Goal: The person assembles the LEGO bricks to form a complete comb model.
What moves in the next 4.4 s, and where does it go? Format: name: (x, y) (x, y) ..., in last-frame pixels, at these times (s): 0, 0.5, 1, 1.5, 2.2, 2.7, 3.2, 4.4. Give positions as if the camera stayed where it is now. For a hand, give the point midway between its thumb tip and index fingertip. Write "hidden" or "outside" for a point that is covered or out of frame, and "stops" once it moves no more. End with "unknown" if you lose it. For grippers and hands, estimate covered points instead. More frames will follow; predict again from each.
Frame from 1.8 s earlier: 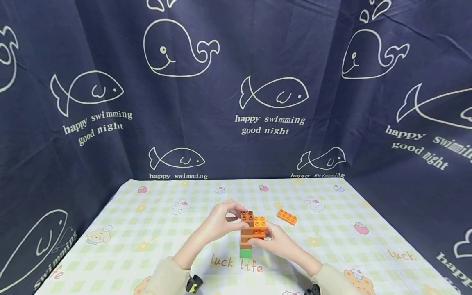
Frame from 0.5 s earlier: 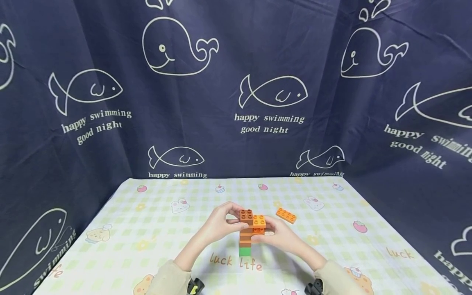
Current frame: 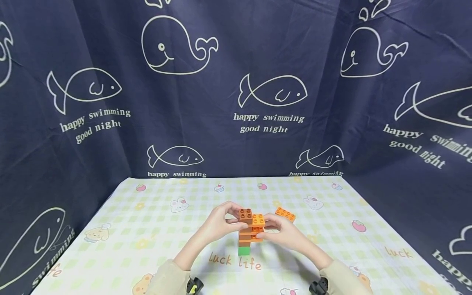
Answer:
right hand: (262, 229) (271, 224) (277, 217) (283, 211) (290, 207) (293, 209) (293, 214) (292, 219)

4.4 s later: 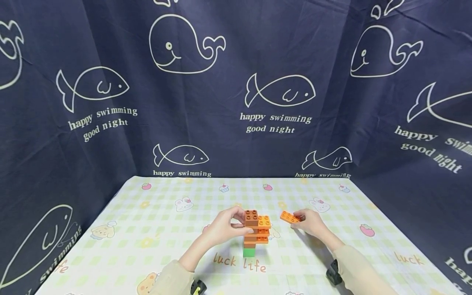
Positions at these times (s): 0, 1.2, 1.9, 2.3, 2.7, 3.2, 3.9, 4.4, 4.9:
flat orange LEGO plate: (290, 218) (291, 219) (289, 212) (284, 209) (280, 208) (275, 207) (267, 207) (261, 210) (259, 212)
right hand: (298, 221) (298, 222) (295, 215) (290, 211) (286, 209) (280, 207) (272, 207) (267, 211) (263, 213)

